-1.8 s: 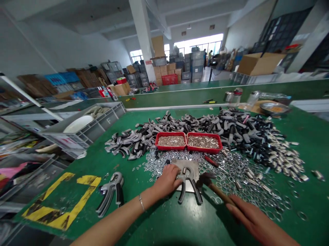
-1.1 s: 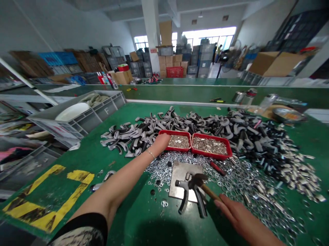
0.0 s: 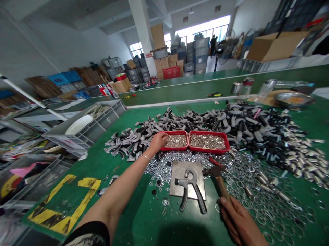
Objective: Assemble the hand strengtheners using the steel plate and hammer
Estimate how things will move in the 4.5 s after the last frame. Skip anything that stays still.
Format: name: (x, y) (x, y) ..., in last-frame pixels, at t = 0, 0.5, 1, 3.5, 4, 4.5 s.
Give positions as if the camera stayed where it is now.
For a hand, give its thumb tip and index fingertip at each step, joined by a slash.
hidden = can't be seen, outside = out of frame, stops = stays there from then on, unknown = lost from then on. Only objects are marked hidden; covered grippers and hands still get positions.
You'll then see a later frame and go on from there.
claw hammer with wooden handle: (224, 191) (223, 191) (222, 193) (225, 211) stops
grey and black hand strengthener: (191, 186) (190, 186) (190, 186) (115, 188) stops
short grey and black strengthener handle: hidden hidden hidden hidden (112, 145) (149, 193)
left hand: (166, 137)/(169, 137) (185, 166)/(186, 168) (187, 167)/(186, 171) unknown
right hand: (220, 198)/(220, 203) (219, 198)/(221, 205) (220, 198)/(221, 206) (239, 212)/(244, 221) unknown

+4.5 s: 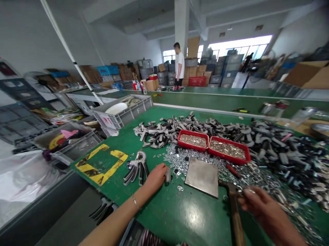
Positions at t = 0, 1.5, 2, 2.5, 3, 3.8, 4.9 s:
short grey and black strengthener handle: (168, 176) (189, 187) (202, 188) (194, 200) (208, 195) (208, 195) hidden
steel coil spring: (249, 192) (223, 194) (220, 193) (195, 184) (207, 187) (204, 180) hidden
left hand: (163, 175)/(169, 174) (191, 196)/(194, 176) (207, 192)/(205, 183) (200, 188)/(200, 195) (216, 192)/(215, 196) (210, 186)/(209, 189) unknown
right hand: (246, 189)/(244, 190) (221, 196)/(220, 196) (216, 189)/(217, 189) (258, 238)/(256, 238) unknown

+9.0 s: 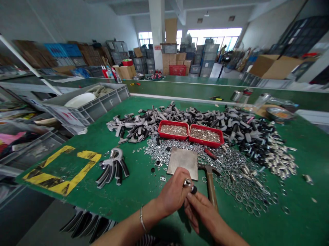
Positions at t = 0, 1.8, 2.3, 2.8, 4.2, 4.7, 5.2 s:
claw hammer with wooden handle: (212, 189) (212, 189) (212, 189) (218, 175) (219, 180) stops
short grey and black strengthener handle: (188, 191) hidden (184, 163) (181, 161) hidden hidden (201, 207)
hooked grey and black strengthener handle: hidden hidden hidden hidden hidden (189, 114) (170, 111)
steel coil spring: (187, 183) hidden (187, 161) (187, 161) hidden hidden (199, 192)
black adjustment knob screw: (194, 190) hidden (190, 166) stops

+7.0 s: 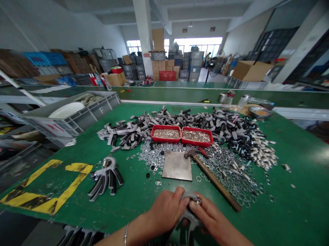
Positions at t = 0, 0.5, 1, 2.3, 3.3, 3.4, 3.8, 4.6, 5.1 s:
claw hammer with wooden handle: (211, 176) (211, 176) (211, 176) (211, 176) hidden hidden hidden (197, 163) (215, 182)
short grey and black strengthener handle: (192, 223) (179, 189) (175, 175) (175, 176) (180, 170) (180, 169) (180, 170) (180, 172) (176, 173)
hooked grey and black strengthener handle: (184, 204) (178, 168) (171, 163) (174, 163) (177, 160) (176, 158) (176, 160) (176, 161) (185, 167)
steel coil spring: (198, 200) (184, 168) (181, 163) (181, 162) (181, 162) (181, 162) (182, 163) (179, 159) (177, 157)
left hand: (187, 202)/(185, 201) (182, 165)/(178, 166) (187, 133)/(187, 134) (176, 161)/(174, 163) (179, 174)/(179, 162) (178, 173)/(178, 161) (177, 172)/(179, 164) (176, 172)/(178, 162) (171, 164)/(171, 155)
right hand: (191, 200)/(185, 205) (194, 167)/(192, 163) (193, 136)/(196, 137) (194, 133)/(194, 134) (184, 156)/(185, 160) (183, 156)/(185, 160) (184, 157)/(185, 160) (197, 167)/(197, 166) (211, 160)/(212, 163)

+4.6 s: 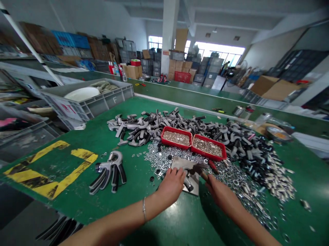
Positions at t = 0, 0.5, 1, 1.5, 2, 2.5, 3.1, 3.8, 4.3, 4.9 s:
claw hammer with wooden handle: (206, 178) (221, 196) stops
short grey and black strengthener handle: (186, 183) (181, 183) (181, 180) (181, 178) (182, 178) (180, 183) stops
hooked grey and black strengthener handle: (184, 170) (193, 179) (192, 182) (192, 182) (192, 183) (192, 180) (192, 180) (192, 181) (191, 183) (190, 185)
black adjustment knob screw: (190, 189) hidden hidden hidden hidden (174, 172) (174, 172) (174, 172) (174, 172) hidden
red-handled punch tool: (213, 166) (213, 166) (215, 162) (200, 164) (197, 160) (202, 163) stops
left hand: (183, 183)/(186, 172) (178, 173)/(179, 163) (184, 183)/(185, 171) (185, 183)/(184, 171) (185, 183)/(184, 171) (174, 136)/(175, 138) (172, 136)/(172, 137) (180, 164)/(179, 163) (165, 187)/(166, 186) (176, 174)/(177, 176)
right hand: (207, 183)/(207, 181) (222, 178)/(222, 181) (212, 166)/(214, 166) (196, 163)/(196, 166) (195, 155)/(191, 161) (200, 146)/(200, 148) (187, 137)/(186, 137) (199, 175)/(199, 178) (190, 173)/(191, 176) (186, 173)/(186, 175)

